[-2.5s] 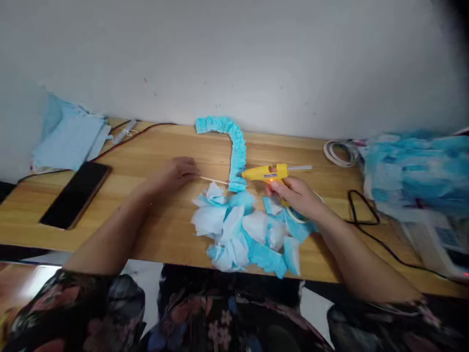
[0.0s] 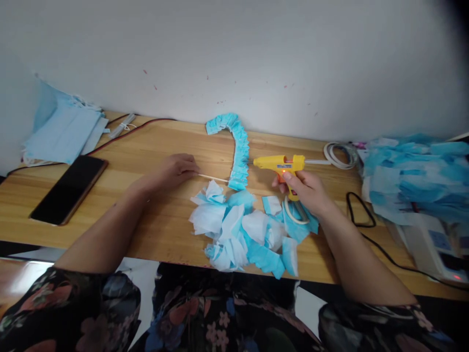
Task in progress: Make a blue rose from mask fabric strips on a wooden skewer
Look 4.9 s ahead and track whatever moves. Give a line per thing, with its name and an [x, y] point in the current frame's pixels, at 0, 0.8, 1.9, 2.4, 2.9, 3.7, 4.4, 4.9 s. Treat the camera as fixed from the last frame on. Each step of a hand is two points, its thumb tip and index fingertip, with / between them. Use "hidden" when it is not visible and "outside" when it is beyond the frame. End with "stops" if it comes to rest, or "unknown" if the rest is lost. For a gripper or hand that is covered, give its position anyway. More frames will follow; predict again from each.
yellow hot glue gun: [283, 165] [271, 165] [275, 166] [291, 160] [294, 159] [295, 158] [304, 157] [306, 159]
right hand: [280, 172]/[274, 186] [268, 171]/[270, 187] [272, 174]/[276, 187] [290, 163]/[283, 178] [294, 161]/[283, 178] [294, 161]/[283, 177] [304, 153]/[298, 172] [309, 154]/[305, 170]

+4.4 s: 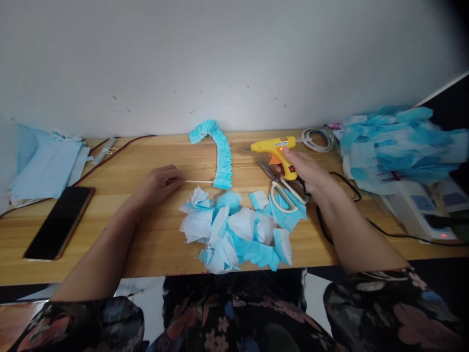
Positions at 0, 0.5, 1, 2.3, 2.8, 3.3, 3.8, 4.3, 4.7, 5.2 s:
right hand: [277, 146]/[277, 164] [286, 145]/[286, 161] [238, 182]/[231, 169] unknown

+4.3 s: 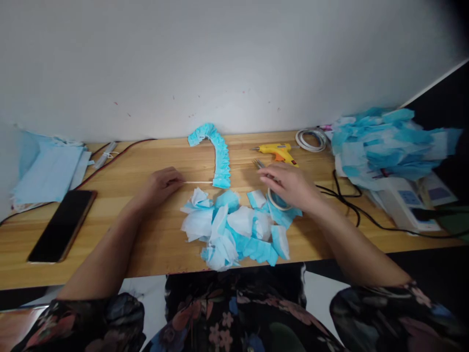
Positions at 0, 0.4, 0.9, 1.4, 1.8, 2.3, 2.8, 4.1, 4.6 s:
right hand: [263, 177]/[255, 175] [238, 174]/[228, 174] [244, 172]/[234, 170] [242, 172]/[247, 174] [244, 168]/[250, 173] [248, 166]/[247, 165] [247, 167]/[243, 167] [247, 170]/[235, 162] [241, 176]/[227, 169]

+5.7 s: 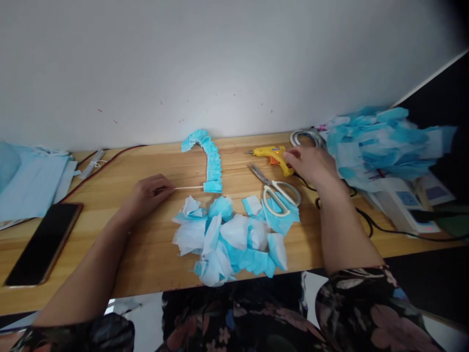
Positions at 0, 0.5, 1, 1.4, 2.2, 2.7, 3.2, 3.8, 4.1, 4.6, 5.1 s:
yellow hot glue gun: [273, 154] [272, 145] [259, 140] [260, 146] [242, 163] [261, 148] [242, 163] stops
right hand: [284, 153]/[289, 156] [280, 155]/[281, 150] [258, 152]/[257, 152] [255, 161]/[248, 158] [240, 173]/[239, 177] [256, 156]/[254, 161] [240, 169]/[240, 180] [238, 172]/[239, 184] [239, 172]/[241, 184] [239, 173]/[242, 184] [241, 173]/[245, 184]

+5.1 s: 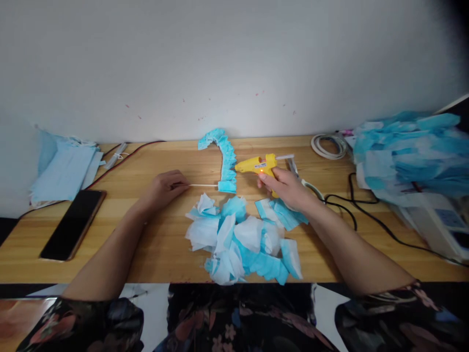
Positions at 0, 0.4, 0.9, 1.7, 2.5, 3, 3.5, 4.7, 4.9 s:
yellow hot glue gun: [260, 166] [256, 170] [271, 158] [267, 158] [269, 157] [259, 156] [255, 167] [273, 159] [274, 158]
ruffled blue fabric strip: [228, 151] [228, 152] [229, 152] [228, 152] [228, 152] [228, 164] [225, 150] stops
right hand: [258, 175]/[260, 186] [256, 180]/[264, 186] [269, 161]/[262, 175] [266, 162]/[262, 176] [270, 161]/[261, 172] [265, 161]/[243, 165] [255, 173]/[242, 178] [273, 163]/[263, 170] [274, 163]/[264, 169]

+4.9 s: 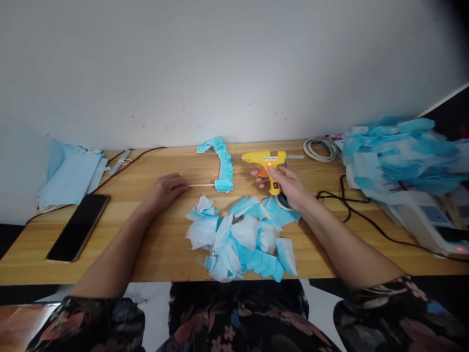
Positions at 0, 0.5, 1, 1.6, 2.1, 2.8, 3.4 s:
yellow hot glue gun: [267, 161] [282, 157] [288, 162] stops
right hand: [267, 166]/[259, 171] [280, 159]/[281, 172] [296, 158]/[300, 166] [232, 189]/[230, 190] [236, 188]/[233, 192] [304, 259]/[307, 265] [161, 220]/[152, 229]

